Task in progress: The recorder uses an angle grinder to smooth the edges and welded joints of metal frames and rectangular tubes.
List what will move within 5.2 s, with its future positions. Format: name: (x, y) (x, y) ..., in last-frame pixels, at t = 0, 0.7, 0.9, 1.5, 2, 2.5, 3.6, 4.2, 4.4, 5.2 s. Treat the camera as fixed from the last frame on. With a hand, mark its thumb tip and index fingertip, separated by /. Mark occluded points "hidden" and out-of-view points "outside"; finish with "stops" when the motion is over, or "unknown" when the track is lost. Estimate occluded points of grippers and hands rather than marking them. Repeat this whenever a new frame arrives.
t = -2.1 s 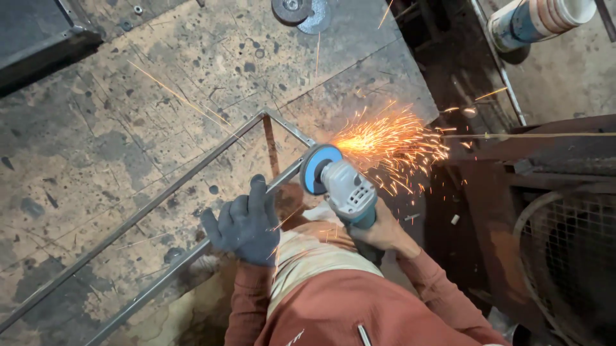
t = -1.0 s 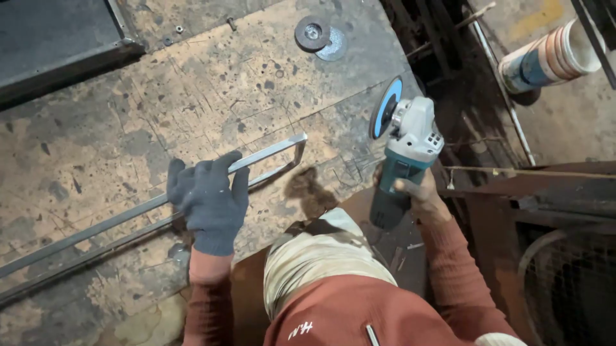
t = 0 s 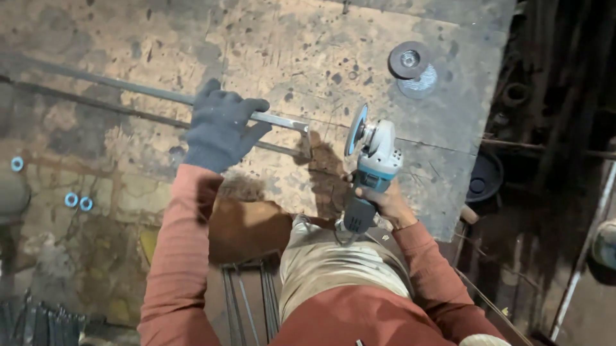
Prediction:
angle grinder with blue disc: (373, 171) (347, 182) (347, 181) (348, 178) (347, 177) (347, 179) (347, 176) (347, 173) stops
left hand: (268, 127)/(264, 107) (280, 135)/(274, 125) (280, 134)/(275, 122) (281, 132)/(274, 120) (280, 132)/(273, 118) (281, 131)/(275, 121) (279, 130)/(272, 118) (273, 131)/(268, 119) (274, 128)/(267, 118) (276, 128)/(269, 116)
right hand: (358, 192)/(358, 167) (336, 207)/(339, 176) (334, 206)/(338, 174) (338, 201)/(339, 173) (337, 201)/(338, 178) (335, 202)/(338, 178) (333, 199)/(335, 172) (335, 195)/(336, 172) (332, 195)/(335, 170) (335, 192)/(337, 166)

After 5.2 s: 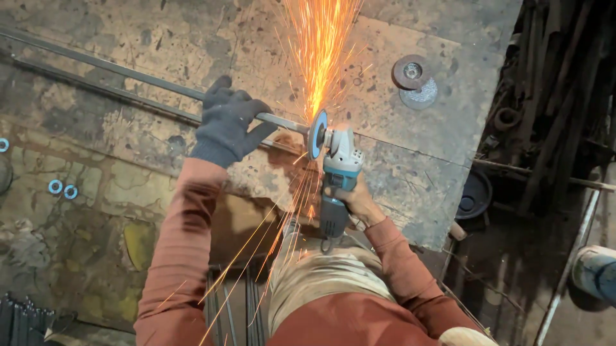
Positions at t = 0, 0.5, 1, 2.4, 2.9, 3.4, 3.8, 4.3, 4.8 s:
angle grinder with blue disc: (339, 171) (339, 170) (334, 163) (316, 165) (312, 169) (314, 170) (319, 178) (309, 209) (297, 218)
rectangular metal frame: (154, 93) (152, 93) (155, 73) (178, 72) (191, 74) (198, 73) (204, 73) (212, 98) (217, 98)
left hand: (273, 126)/(266, 114) (272, 125)/(264, 114) (272, 100)/(262, 86) (277, 98)/(296, 86) (272, 112)/(276, 104) (278, 114)/(282, 105) (282, 118)/(284, 112) (276, 153)/(278, 145) (268, 166)/(265, 163)
right hand: (327, 193)/(330, 168) (328, 191)/(332, 169) (318, 181)/(329, 156) (294, 174)/(309, 169) (286, 176)/(306, 166) (287, 177)/(303, 167) (290, 183)/(307, 174) (290, 220)/(319, 208) (272, 226)/(298, 224)

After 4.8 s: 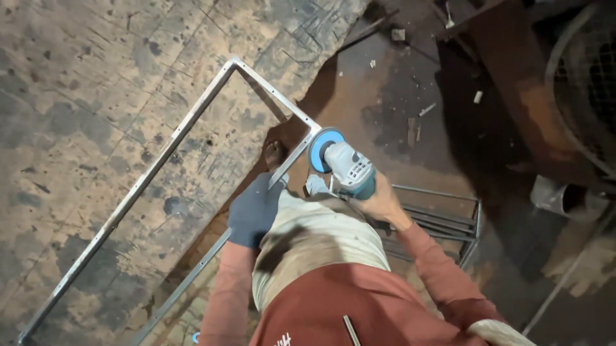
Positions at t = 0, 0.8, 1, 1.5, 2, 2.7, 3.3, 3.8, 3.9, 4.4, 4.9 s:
angle grinder with blue disc: (346, 167) (333, 177) (341, 166) (337, 169) (367, 155) (385, 157) (371, 145) (375, 151) (374, 151) (374, 151) (370, 134)
rectangular metal frame: (178, 219) (189, 206) (190, 206) (183, 210) (173, 215) (173, 219) (174, 219) (179, 217) (180, 216) (185, 203) (189, 199)
left hand: (280, 182)/(273, 181) (278, 184)/(278, 181) (279, 185)/(281, 180) (276, 183)/(272, 182) (283, 185)/(277, 183) (281, 185)/(272, 184) (286, 187)/(277, 183) (282, 183)/(275, 180) (283, 184)/(278, 183) (282, 174)/(273, 177) (286, 161)/(273, 170)
right hand: (347, 198)/(353, 168) (338, 205)/(342, 173) (336, 196)/(341, 169) (338, 199)/(342, 170) (372, 182)/(367, 164) (391, 178)/(385, 157) (378, 166)/(377, 146) (380, 170)/(372, 158) (378, 171)/(369, 157) (379, 170)/(371, 153) (373, 164)/(367, 148)

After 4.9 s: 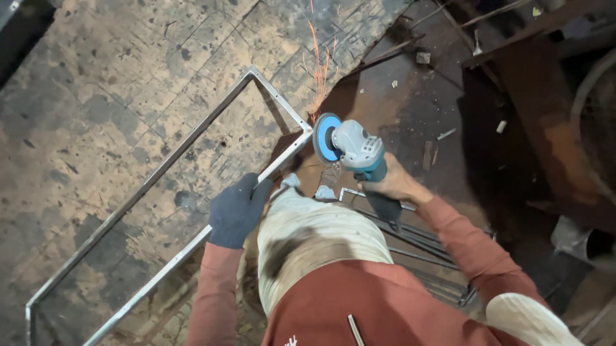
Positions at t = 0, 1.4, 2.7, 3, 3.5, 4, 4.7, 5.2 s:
angle grinder with blue disc: (360, 158) (294, 136) (243, 112) (242, 107) (244, 105) (245, 108) (241, 100) (246, 105)
rectangular metal frame: (169, 217) (91, 238) (152, 189) (154, 185) (150, 178) (146, 173) (135, 173) (118, 155)
left hand: (268, 183)/(256, 190) (167, 159)/(143, 145) (189, 190)/(183, 186) (190, 191)/(182, 176) (186, 183)/(184, 175) (182, 182)/(178, 169) (169, 168)/(160, 157) (133, 143)/(130, 135)
right hand: (360, 188)/(356, 171) (298, 165)/(305, 128) (239, 147)/(266, 113) (242, 142)/(268, 109) (244, 136)/(259, 105) (281, 167)/(283, 159) (237, 135)/(255, 110) (244, 135)/(261, 108)

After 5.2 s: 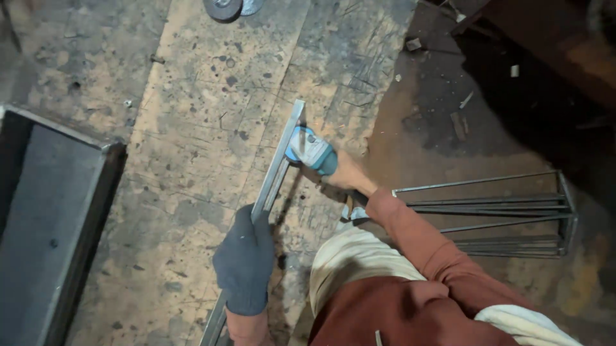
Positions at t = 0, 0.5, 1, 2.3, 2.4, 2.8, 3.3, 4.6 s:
angle grinder with blue disc: (314, 152) (311, 155) (316, 153) (309, 153) (306, 152) (299, 148) (299, 152) (319, 149)
rectangular metal frame: (252, 227) (248, 220) (241, 218) (267, 222) (270, 223) (281, 226) (282, 230) (261, 217)
left hand: (260, 214)/(254, 209) (250, 209)/(243, 205) (228, 201)/(220, 197) (273, 219)/(264, 216) (281, 223)/(268, 221) (307, 233)/(297, 227) (305, 235)/(298, 230) (256, 202)/(252, 196)
right hand: (321, 177)/(326, 149) (318, 181)/(324, 152) (321, 178)/(329, 141) (308, 178)/(320, 149) (308, 178)/(319, 152) (305, 176)/(310, 161) (310, 180)/(319, 172) (325, 176)/(331, 150)

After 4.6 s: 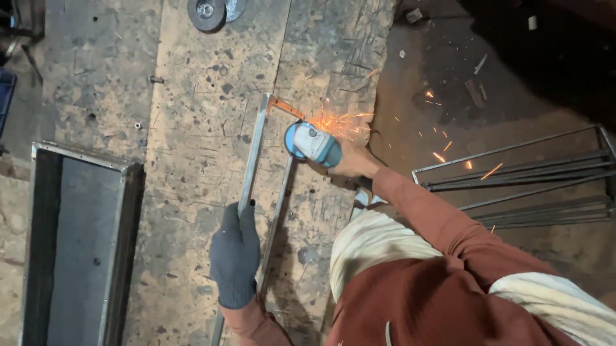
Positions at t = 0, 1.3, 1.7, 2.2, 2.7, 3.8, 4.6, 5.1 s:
angle grinder with blue disc: (315, 145) (317, 146) (330, 140) (350, 121) (352, 96) (405, 72) (371, 115) (374, 118)
rectangular metal frame: (256, 223) (240, 225) (233, 227) (208, 222) (190, 241) (240, 288) (244, 270) (235, 262)
left hand: (247, 209)/(246, 204) (201, 200)/(208, 197) (189, 189)/(194, 189) (171, 171)/(161, 168) (245, 199)/(239, 197) (275, 216)/(267, 226) (278, 202)/(266, 195) (282, 200)/(268, 195)
right hand: (326, 171)/(329, 144) (328, 171)/(328, 139) (339, 167)/(337, 140) (358, 152)/(365, 130) (355, 132)/(362, 112) (413, 107)/(410, 90) (386, 149)/(381, 125) (382, 156)/(377, 134)

